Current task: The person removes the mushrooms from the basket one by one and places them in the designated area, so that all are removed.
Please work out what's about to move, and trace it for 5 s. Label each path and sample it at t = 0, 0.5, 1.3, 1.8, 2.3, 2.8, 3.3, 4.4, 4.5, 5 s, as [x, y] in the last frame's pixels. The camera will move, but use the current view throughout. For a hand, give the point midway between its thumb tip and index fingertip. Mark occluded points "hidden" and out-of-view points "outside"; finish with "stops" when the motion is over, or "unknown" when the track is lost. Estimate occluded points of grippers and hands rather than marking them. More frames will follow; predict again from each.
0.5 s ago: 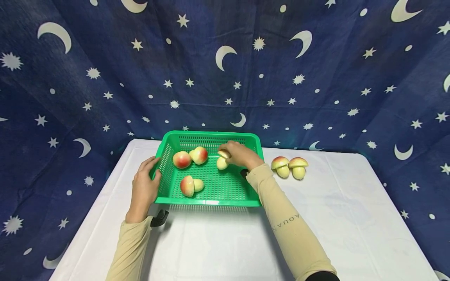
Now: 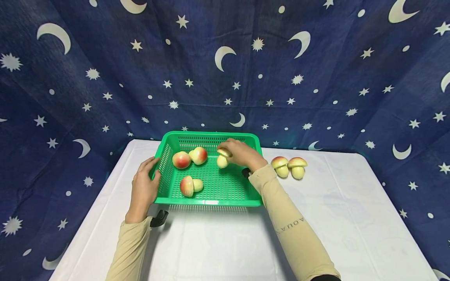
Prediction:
toy mushroom with red cap: [224, 158] [227, 156] [236, 156] [244, 156] [250, 156] [258, 155] [263, 155] [276, 161] [277, 161] [283, 164]
right hand: [222, 155] [226, 152] [234, 155] [244, 154] [250, 153] [258, 152] [264, 152] [277, 158] [279, 158] [287, 161]

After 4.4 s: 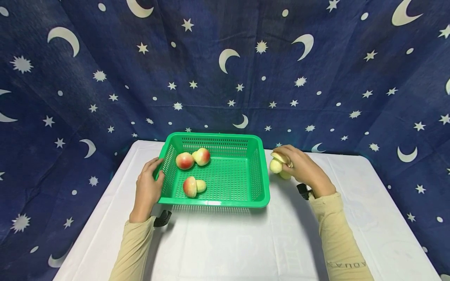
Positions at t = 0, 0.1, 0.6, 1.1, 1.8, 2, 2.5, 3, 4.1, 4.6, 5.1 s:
toy mushroom with red cap: [278, 162] [280, 163] [286, 166] [294, 168] [303, 170] [305, 170] [311, 172] [317, 171] stops
right hand: [280, 159] [282, 159] [290, 162] [297, 164] [305, 169] [307, 170] [314, 170] [319, 169] stops

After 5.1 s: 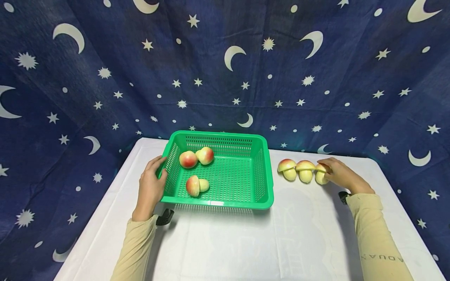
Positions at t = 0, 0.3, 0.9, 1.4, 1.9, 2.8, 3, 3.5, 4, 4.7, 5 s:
right hand: [324, 169] [324, 169] [325, 166] [321, 162] [314, 161] [297, 161] [293, 162] [282, 165] [272, 166] [258, 166] [253, 167]

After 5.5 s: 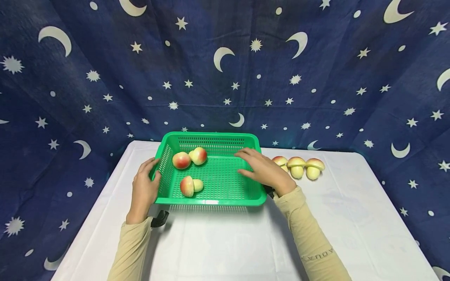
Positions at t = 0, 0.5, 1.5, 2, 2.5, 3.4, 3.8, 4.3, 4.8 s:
right hand: [236, 165] [229, 164] [214, 168] [209, 170] [202, 173] [189, 179] [188, 183] [188, 187] [188, 187]

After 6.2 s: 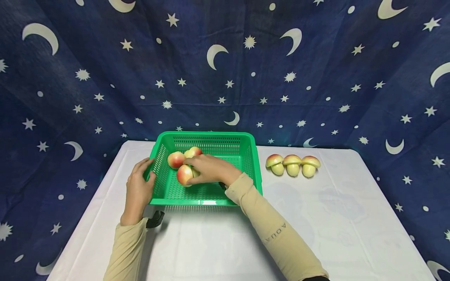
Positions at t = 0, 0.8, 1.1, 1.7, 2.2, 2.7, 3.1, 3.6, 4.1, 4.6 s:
toy mushroom with red cap: [188, 175] [199, 172] [204, 173] [213, 172] [223, 172] [232, 171] [239, 170] [245, 170] [251, 169] [260, 170]
right hand: [186, 178] [199, 177] [202, 176] [211, 175] [223, 174] [233, 173] [239, 172] [245, 173] [252, 171] [262, 170]

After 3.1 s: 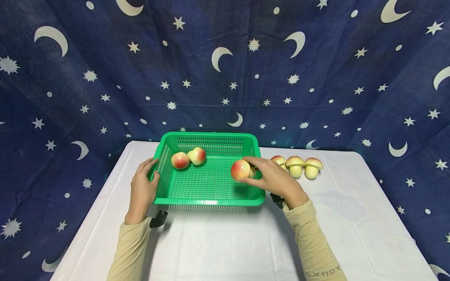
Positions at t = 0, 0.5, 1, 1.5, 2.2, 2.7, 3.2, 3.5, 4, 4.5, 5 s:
toy mushroom with red cap: [243, 170] [249, 171] [255, 170] [263, 171] [276, 171] [283, 176] [284, 181] stops
right hand: [242, 172] [248, 173] [255, 171] [265, 171] [279, 171] [286, 176] [288, 180] [287, 182] [287, 182] [289, 182] [291, 181]

